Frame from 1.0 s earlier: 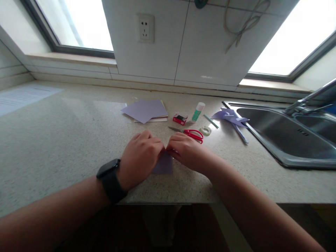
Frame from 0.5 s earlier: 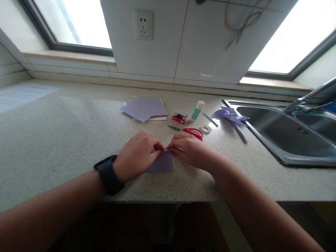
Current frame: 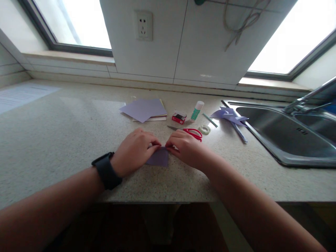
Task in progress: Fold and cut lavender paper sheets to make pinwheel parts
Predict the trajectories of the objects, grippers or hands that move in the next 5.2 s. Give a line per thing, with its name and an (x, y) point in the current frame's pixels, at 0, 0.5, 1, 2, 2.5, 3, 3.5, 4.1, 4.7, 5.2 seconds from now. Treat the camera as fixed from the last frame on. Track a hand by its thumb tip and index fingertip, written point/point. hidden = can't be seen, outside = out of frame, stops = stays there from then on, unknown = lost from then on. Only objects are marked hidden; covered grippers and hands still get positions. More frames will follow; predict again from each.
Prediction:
small lavender paper sheet: (159, 157) (163, 157) (160, 156) (160, 155) (160, 156) (161, 156) (159, 158) (161, 156) (162, 156) (163, 151)
left hand: (160, 146)/(162, 149) (161, 152)/(158, 155) (160, 149)/(162, 151) (159, 150)/(161, 152) (157, 151)/(162, 156) (157, 151)/(159, 155) (158, 154)/(163, 160) (159, 153)/(162, 158) (158, 155)/(160, 158) (159, 150)/(158, 153)
right hand: (166, 148)/(167, 150) (171, 144)/(167, 148) (168, 147)/(167, 149) (166, 149)/(165, 151) (166, 152)/(166, 154) (166, 152)/(163, 154) (166, 156)/(166, 160) (166, 155)/(165, 158) (166, 157)/(164, 158) (167, 152)/(166, 152)

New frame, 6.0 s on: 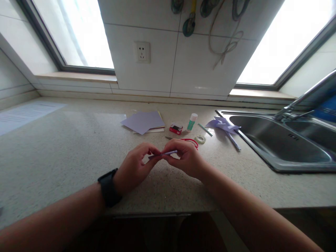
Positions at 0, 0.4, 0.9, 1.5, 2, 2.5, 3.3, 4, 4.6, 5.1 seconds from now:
small lavender paper sheet: (162, 155) (163, 156) (158, 154) (161, 166) (160, 152) (160, 152) stops
left hand: (161, 157)/(159, 155) (161, 158)/(160, 158) (160, 157)/(158, 150) (162, 168)/(167, 164) (158, 157)/(159, 154) (159, 156)/(163, 152) stops
right hand: (163, 159)/(163, 155) (165, 160)/(163, 157) (163, 159)/(163, 156) (161, 165)/(165, 163) (163, 156)/(167, 151) (163, 154)/(164, 151) (167, 151)/(167, 149) (168, 148)/(169, 147) (166, 150)/(164, 144) (166, 146)/(168, 149)

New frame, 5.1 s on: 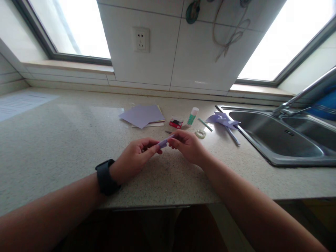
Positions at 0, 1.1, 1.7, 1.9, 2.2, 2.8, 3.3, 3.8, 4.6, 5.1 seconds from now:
small lavender paper sheet: (162, 143) (158, 145) (161, 152) (161, 151) (161, 153) (165, 155) (165, 152) (167, 150) (168, 148) (169, 146)
left hand: (161, 147)/(163, 148) (162, 150)/(162, 141) (163, 150)/(167, 152) (163, 153)/(163, 150) (162, 152)/(164, 153) (164, 159)/(167, 159) (164, 157)/(165, 161) (163, 154)/(163, 158) stops
right hand: (167, 140)/(169, 143) (170, 134)/(173, 147) (165, 149)/(163, 145) (167, 144)/(167, 145) (167, 144)/(165, 140) (171, 140)/(165, 135) (171, 137)/(172, 139) (173, 134)/(178, 133) (179, 127)/(179, 133) (180, 126)/(180, 130)

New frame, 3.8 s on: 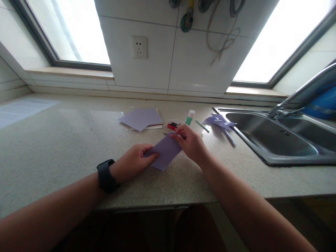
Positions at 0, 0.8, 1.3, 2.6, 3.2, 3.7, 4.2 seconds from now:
small lavender paper sheet: (165, 151) (166, 150) (167, 148) (173, 155) (166, 159) (169, 160) (169, 160)
left hand: (161, 155)/(161, 159) (161, 155)/(162, 158) (160, 155)/(160, 158) (161, 171)/(163, 171) (163, 172)/(162, 176) (163, 176)/(164, 179) (161, 177)/(159, 179)
right hand: (171, 136)/(176, 135) (176, 129)/(176, 135) (177, 128)/(177, 132) (174, 135)/(173, 133) (172, 153)/(169, 156) (170, 177)/(168, 180) (169, 177)/(168, 178)

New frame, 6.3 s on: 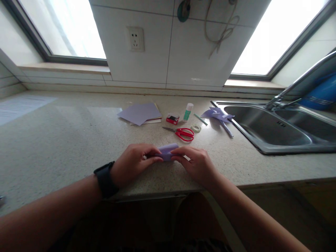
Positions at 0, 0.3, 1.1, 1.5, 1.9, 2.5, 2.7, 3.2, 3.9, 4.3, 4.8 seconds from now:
small lavender paper sheet: (166, 152) (166, 152) (167, 151) (167, 150) (165, 155) (163, 156) (163, 157) (163, 156) (167, 153) (168, 154) (167, 162)
left hand: (161, 160)/(163, 157) (161, 160)/(160, 160) (160, 160)/(158, 160) (159, 163)/(161, 161) (162, 168)/(160, 163) (153, 151)/(156, 140) (154, 152)/(156, 139) (154, 151)/(159, 141) (155, 144)/(154, 137) (154, 141)/(155, 137) (156, 149)/(159, 146)
right hand: (172, 157)/(171, 155) (173, 157)/(171, 156) (173, 158)/(173, 155) (172, 161)/(170, 162) (170, 165)/(169, 167) (174, 171)/(170, 171) (175, 172)/(170, 172) (176, 175)/(169, 174) (175, 159)/(180, 156) (180, 152)/(180, 147) (168, 146)/(165, 144)

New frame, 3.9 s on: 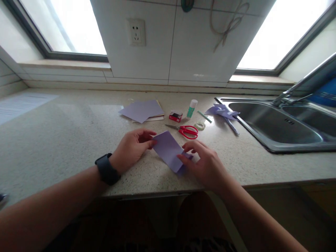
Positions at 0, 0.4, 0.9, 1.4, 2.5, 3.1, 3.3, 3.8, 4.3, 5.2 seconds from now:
small lavender paper sheet: (171, 151) (172, 153) (171, 161) (159, 152) (161, 145) (163, 149) (167, 157) (165, 155) (162, 149) (160, 153)
left hand: (158, 142)/(157, 135) (157, 139)/(158, 135) (159, 147)/(162, 144) (153, 153)/(151, 161) unknown
right hand: (179, 157)/(184, 155) (184, 150)/(184, 145) (172, 144)/(168, 142) (173, 147)/(169, 148) (175, 148)/(173, 150) (174, 149)/(172, 152) (173, 151)/(170, 153) (173, 149)/(168, 151) (174, 149)/(172, 153) (170, 149)/(170, 149)

